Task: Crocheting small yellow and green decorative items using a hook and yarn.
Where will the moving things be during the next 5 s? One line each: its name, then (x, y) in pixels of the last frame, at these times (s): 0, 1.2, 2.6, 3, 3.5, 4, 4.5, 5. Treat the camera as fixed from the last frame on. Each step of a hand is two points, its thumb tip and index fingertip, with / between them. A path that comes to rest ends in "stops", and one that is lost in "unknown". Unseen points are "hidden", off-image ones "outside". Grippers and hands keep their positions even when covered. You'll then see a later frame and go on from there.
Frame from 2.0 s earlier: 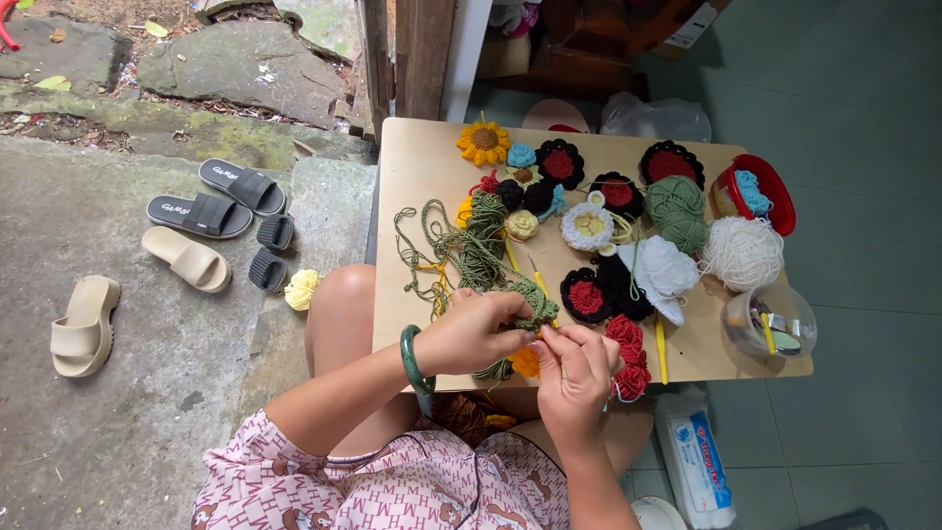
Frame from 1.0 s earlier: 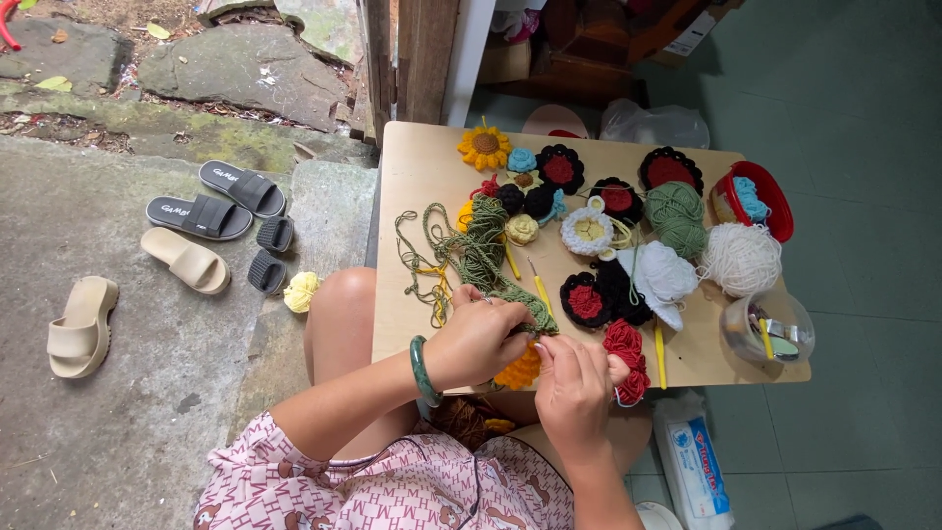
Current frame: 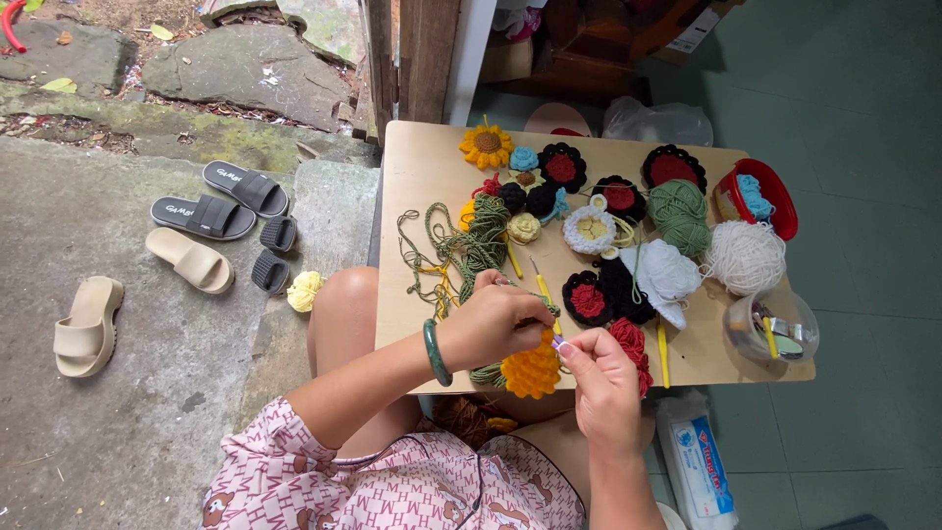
yellow and green crocheted pineapple pouch: (530, 364) (495, 352) (513, 302) (506, 320) (543, 286) (542, 288) (523, 307) (523, 299)
yellow crochet hook: (542, 284) (542, 284) (550, 289) (549, 303) (567, 339) (571, 341) (551, 310) (518, 308)
purple thread snips: (561, 344) (563, 346) hidden hidden hidden hidden hidden (492, 336)
left hand: (537, 330)/(541, 332) (521, 316)/(556, 298) (500, 285)/(521, 268) (493, 313)/(501, 289) (521, 310)/(520, 296) (520, 310)/(510, 316) (507, 297)/(500, 291) (504, 279)/(509, 252)
right hand: (568, 352)/(564, 349) (584, 360)/(577, 355) (551, 321)/(561, 292) (515, 320)/(532, 279) (547, 314)/(564, 313) (558, 312)/(569, 313) (553, 325)/(568, 310) (553, 339)/(550, 318)

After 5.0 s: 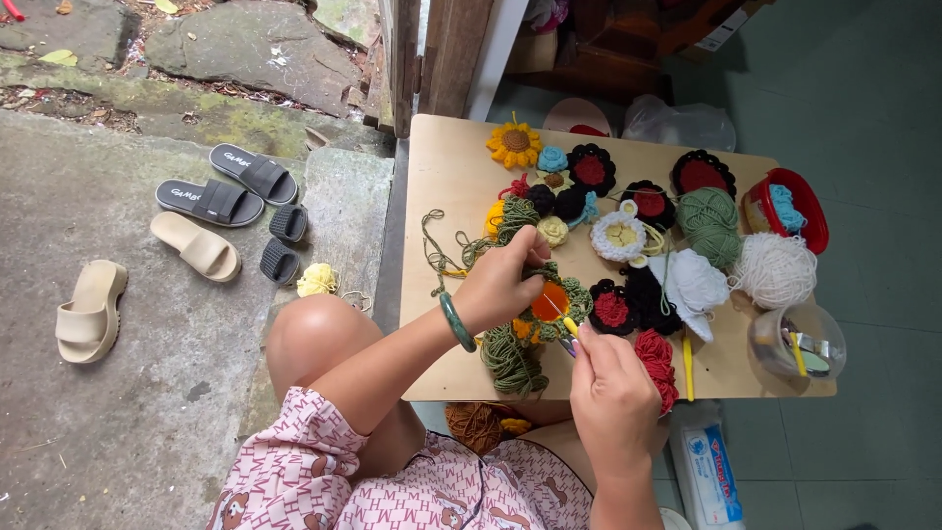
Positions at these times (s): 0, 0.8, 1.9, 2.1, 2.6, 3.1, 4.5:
yellow and green crocheted pineapple pouch: (552, 305) (555, 305) (544, 321) (547, 323) (563, 326) (558, 321) (552, 344)
yellow crochet hook: (568, 324) (573, 311) hidden hidden (572, 396) (575, 389) (587, 366)
left hand: (533, 283)/(540, 255) (538, 285)/(539, 260) (536, 377)/(550, 353) (538, 379)/(550, 357) (540, 381)/(550, 366) (552, 379)/(562, 355) (547, 317)/(555, 313)
right hand: (584, 348)/(583, 328) (582, 333)/(579, 317) (565, 380)/(556, 371) (566, 383)/(555, 372) (567, 394)/(561, 379) (570, 397)/(569, 380) (591, 383)/(586, 366)

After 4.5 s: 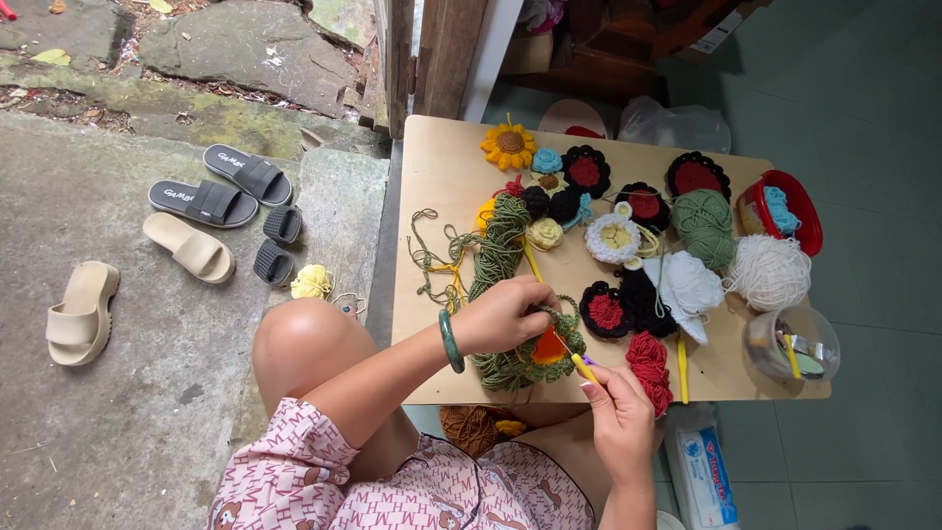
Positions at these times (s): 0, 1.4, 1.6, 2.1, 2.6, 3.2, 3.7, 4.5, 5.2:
yellow and green crocheted pineapple pouch: (548, 344) (556, 329) (553, 334) (569, 328) (562, 342) (573, 325) (568, 311) (545, 329) (558, 302)
yellow crochet hook: (583, 367) (587, 347) (586, 340) (604, 338) (633, 331) (776, 339) (695, 339) (596, 340) (595, 335)
left hand: (543, 318)/(551, 314) (551, 306)/(559, 300) (555, 308)/(565, 304) (539, 326)/(590, 302) (557, 328)/(571, 315) (556, 330)/(571, 314) (542, 318)/(559, 306) (531, 308)/(546, 308) (531, 323)/(556, 294)
right hand: (586, 384)/(582, 367) (588, 365)/(587, 345) (592, 355)/(590, 346) (597, 346)/(610, 336) (627, 341)/(650, 337) (773, 353)/(803, 358) outside (566, 327)/(564, 313) (566, 316)/(568, 309)

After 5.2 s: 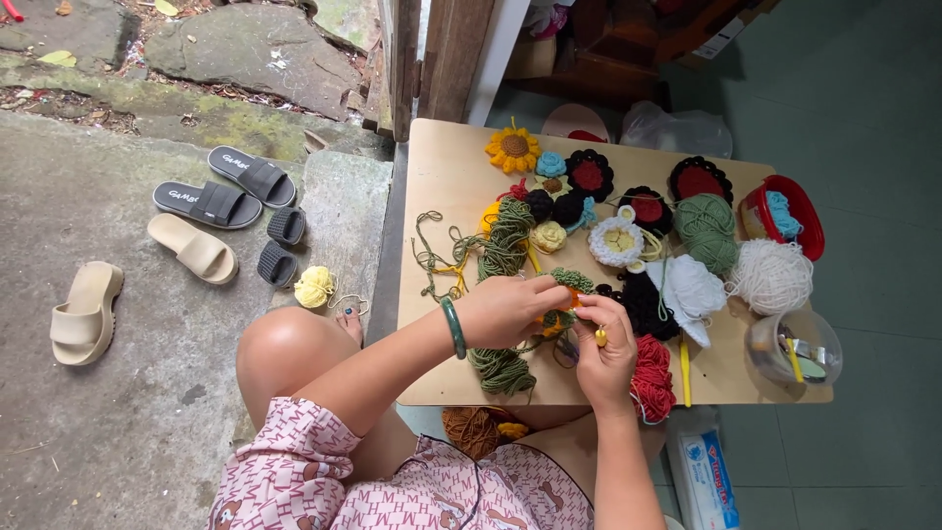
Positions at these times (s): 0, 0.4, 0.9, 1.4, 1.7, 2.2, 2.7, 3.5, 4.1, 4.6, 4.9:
yellow and green crocheted pineapple pouch: (564, 305) (563, 301) (561, 293) (555, 293) (559, 295) (566, 304) (568, 316) (551, 303) (568, 304) (550, 354) (577, 343)
yellow crochet hook: (601, 337) (599, 338) (600, 320) (580, 320) (580, 319) (571, 346) (568, 348) (653, 408) (627, 373) (609, 348) (635, 350)
left hand: (537, 325)/(562, 297) (538, 326)/(551, 303) (548, 288)/(564, 274) (536, 283)/(563, 270) (546, 292)/(567, 271) (553, 326)/(565, 309) (552, 318)/(563, 309) (538, 281)/(550, 267) (549, 299)/(566, 272) (537, 338)/(556, 343) (544, 308)/(559, 298)
right hand: (572, 318)/(574, 311) (569, 317)/(572, 312) (603, 341)/(606, 326) (581, 334)/(586, 312) (582, 335)/(587, 316) (571, 364)/(575, 348) (570, 366)/(572, 349) (651, 413)/(645, 400) (770, 469)/(761, 451) (574, 350)/(599, 308) (609, 343)/(625, 336)

